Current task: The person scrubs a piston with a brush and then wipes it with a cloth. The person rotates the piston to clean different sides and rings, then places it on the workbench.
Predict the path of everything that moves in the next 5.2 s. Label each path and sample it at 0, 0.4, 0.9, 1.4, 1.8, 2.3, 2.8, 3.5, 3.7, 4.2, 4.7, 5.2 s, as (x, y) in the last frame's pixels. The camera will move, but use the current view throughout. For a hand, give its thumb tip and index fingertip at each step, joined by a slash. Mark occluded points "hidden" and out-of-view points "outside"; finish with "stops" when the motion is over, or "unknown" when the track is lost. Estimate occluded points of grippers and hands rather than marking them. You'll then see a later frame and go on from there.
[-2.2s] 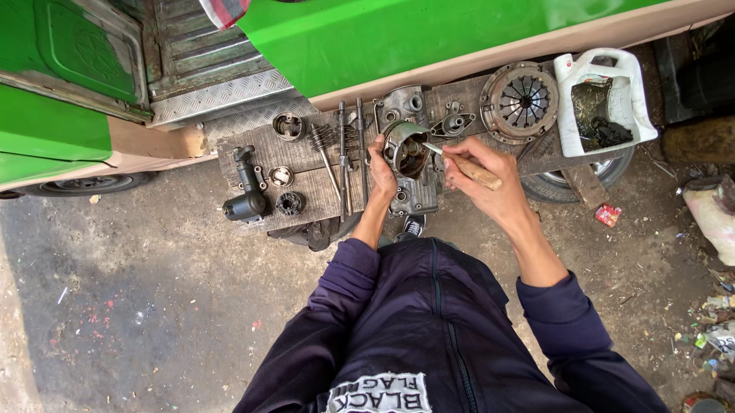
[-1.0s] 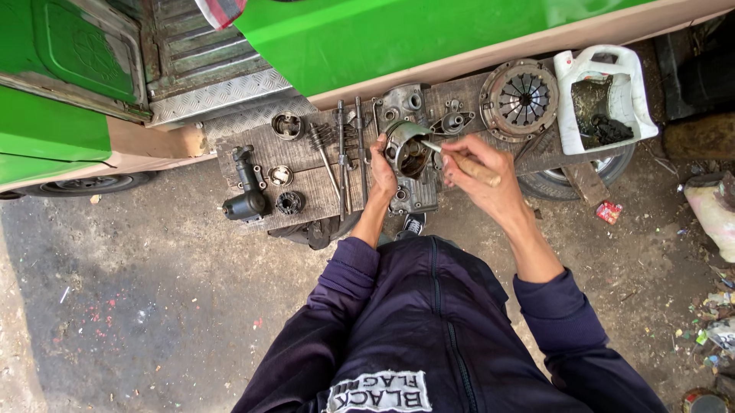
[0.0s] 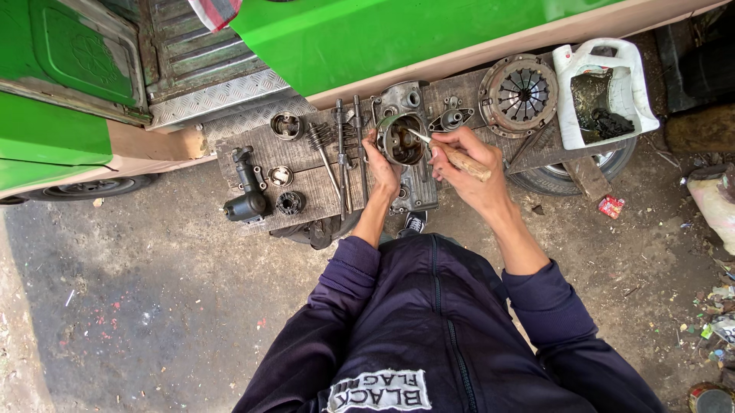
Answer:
wooden-handled brush: (448, 153) (443, 150) (443, 151) (440, 148) (450, 157) (440, 167) (443, 151) (444, 156) (439, 164) (443, 159) (442, 145) (441, 147)
left hand: (364, 140)/(379, 128) (367, 142)/(382, 129) (373, 141)/(381, 130) (365, 144)/(381, 130) (362, 143)/(379, 130) (359, 141)/(370, 125) (366, 138)/(404, 126) (363, 140)/(391, 127) (366, 143)/(383, 130) (364, 148)/(377, 134) (365, 144)/(374, 129) (364, 138)/(379, 124)
right hand: (433, 153)/(434, 140) (428, 148)/(431, 143) (430, 144)/(433, 147) (424, 144)/(427, 142) (435, 148)/(437, 145) (428, 166)/(432, 167) (429, 142)/(432, 149) (428, 153)/(436, 152) (424, 162)/(434, 156) (425, 156)/(427, 154) (425, 143)/(426, 146) (426, 145)/(429, 147)

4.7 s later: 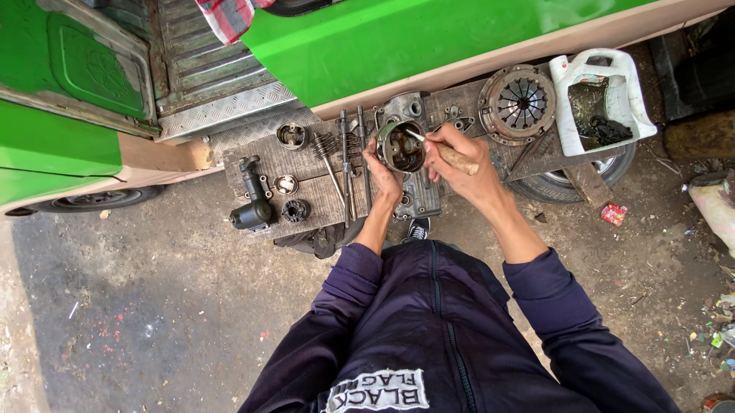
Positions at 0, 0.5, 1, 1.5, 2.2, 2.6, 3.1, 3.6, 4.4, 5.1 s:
wooden-handled brush: (441, 150) (441, 152) (440, 149) (446, 142) (417, 176) (428, 164) (449, 168) (453, 165) (441, 165) (419, 182)
left hand: (367, 153)/(375, 139) (365, 148)/(380, 134) (367, 144)/(383, 133) (363, 141)/(380, 129) (370, 131)/(383, 122) (362, 148)/(380, 136) (355, 153)/(367, 140) (360, 153)/(373, 142) (361, 150)/(381, 137) (352, 144)/(377, 130)
right hand: (425, 148)/(426, 151) (426, 150)/(429, 152) (428, 151)/(437, 150) (431, 142)/(434, 151) (408, 172)/(419, 169) (414, 165)/(422, 162) (436, 160)/(435, 160) (439, 160)/(445, 158) (426, 167)/(436, 162) (404, 185)/(411, 178)

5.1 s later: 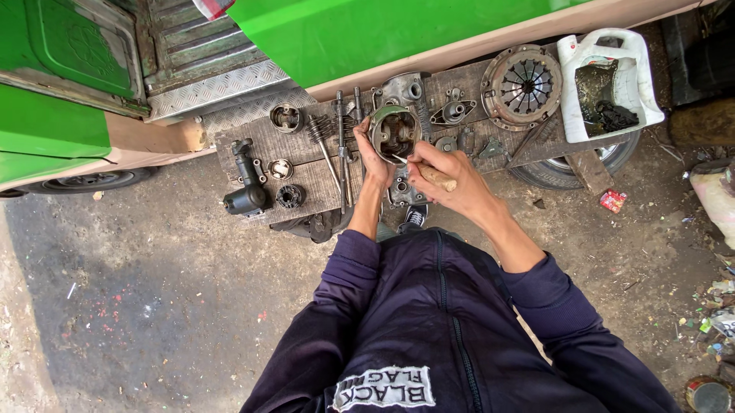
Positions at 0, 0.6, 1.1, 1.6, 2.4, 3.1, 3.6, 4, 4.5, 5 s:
metal piston: (394, 133) (404, 130) (410, 134) (470, 130) (519, 149) (507, 152) (515, 142) (514, 137) (482, 126) (450, 124)
wooden-handled brush: (425, 171) (443, 142) (434, 151) (550, 161) (599, 133) (585, 129) (612, 139) (646, 136) (592, 118) (541, 116)
left hand: (355, 128)/(382, 112) (364, 132)/(384, 119) (369, 132)/(388, 120) (435, 122)/(454, 118) (504, 132)/(512, 145) (493, 136)/(488, 153) (497, 127)/(503, 139) (492, 123)/(506, 129) (453, 115)/(462, 112) (420, 123)/(423, 108)
right hand: (409, 174)/(417, 166) (428, 134)/(432, 140) (422, 147)/(427, 146) (548, 151)/(553, 150) (596, 129)/(598, 129) (578, 131)/(581, 125) (612, 137)/(610, 140) (658, 137)/(647, 137) (584, 127)/(597, 114) (535, 114)/(542, 116)

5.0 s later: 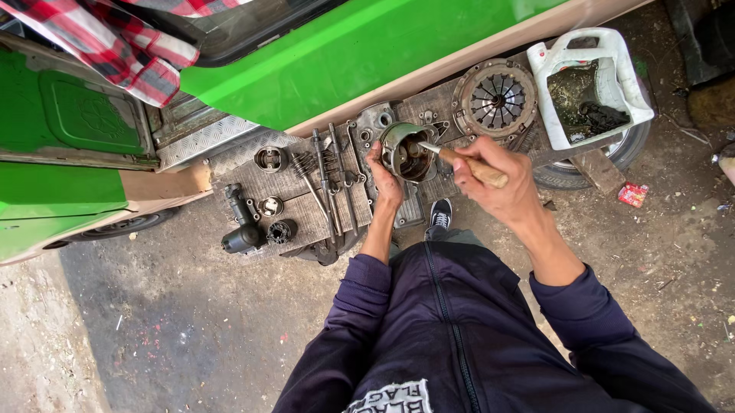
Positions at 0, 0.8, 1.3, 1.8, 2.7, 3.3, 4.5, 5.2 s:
wooden-handled brush: (459, 161) (438, 172) (423, 176) (441, 171) (424, 189) (429, 180) (421, 170) (408, 187)
left hand: (375, 157)/(379, 138) (363, 156)/(368, 140) (369, 155)/(386, 140) (358, 163)/(372, 145) stops
right hand: (451, 160)/(461, 159) (436, 181)/(449, 174) (419, 181)/(427, 180) (435, 173)/(441, 176) (428, 186)/(428, 193) (433, 166)/(434, 179) (415, 165)/(422, 177) (405, 187)/(412, 191)

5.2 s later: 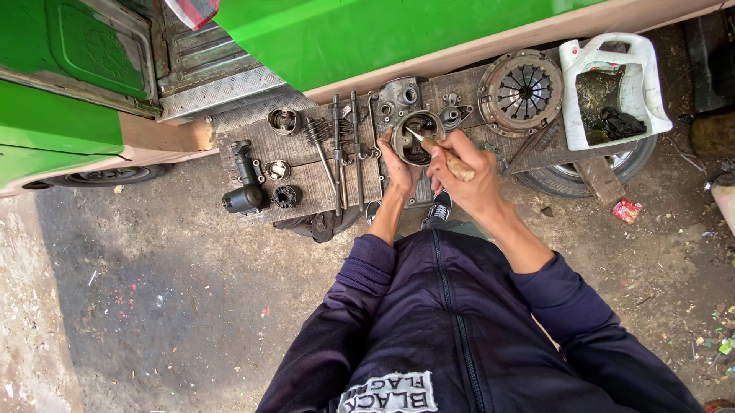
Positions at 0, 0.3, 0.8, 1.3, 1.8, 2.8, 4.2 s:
metal piston: (417, 138) (404, 137) (401, 137) (405, 132) (405, 130) (407, 118) (410, 125)
wooden-handled brush: (438, 151) (449, 140) (439, 149) (441, 151) (441, 135) (487, 132) (495, 93)
left hand: (377, 137)/(406, 123) (365, 139)/(403, 123) (360, 138)/(388, 120) (365, 136)/(387, 121) (364, 138)/(384, 122) (400, 124)/(391, 126) (389, 121)/(381, 105)
right hand: (435, 150)/(441, 155) (444, 137)/(450, 142) (423, 152)/(431, 157) (436, 149)/(442, 155) (442, 136)/(445, 140) (488, 132)/(486, 123) (506, 82)/(492, 88)

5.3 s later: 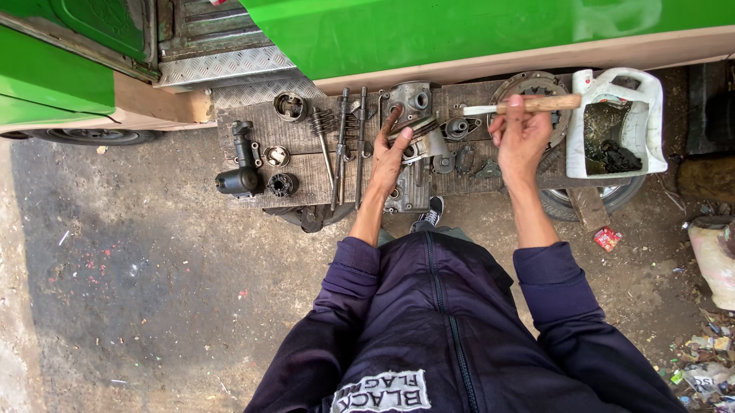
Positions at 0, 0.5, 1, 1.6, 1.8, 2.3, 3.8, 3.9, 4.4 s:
metal piston: (421, 139) (430, 136) (444, 140) (447, 141) (448, 141) (446, 142) (459, 121) (458, 124) (427, 145)
wooden-handled brush: (511, 107) (517, 120) (509, 111) (523, 100) (507, 110) (509, 104) (499, 125) (501, 128) (523, 138)
left hand: (412, 132)/(399, 107) (455, 159)/(384, 99) (464, 170)/(410, 105) (467, 169)/(405, 104) (468, 169)/(404, 103) (469, 169)/(406, 103) (457, 144)/(435, 110) (454, 140)/(431, 105) (390, 126)/(425, 112)
right hand: (514, 97)/(505, 105) (519, 109)/(503, 118) (502, 106)/(495, 118) (510, 97)/(506, 103) (504, 103)/(496, 112) (509, 97)/(495, 111) (510, 121)/(495, 115) (512, 123)/(497, 116) (526, 132)/(522, 122)

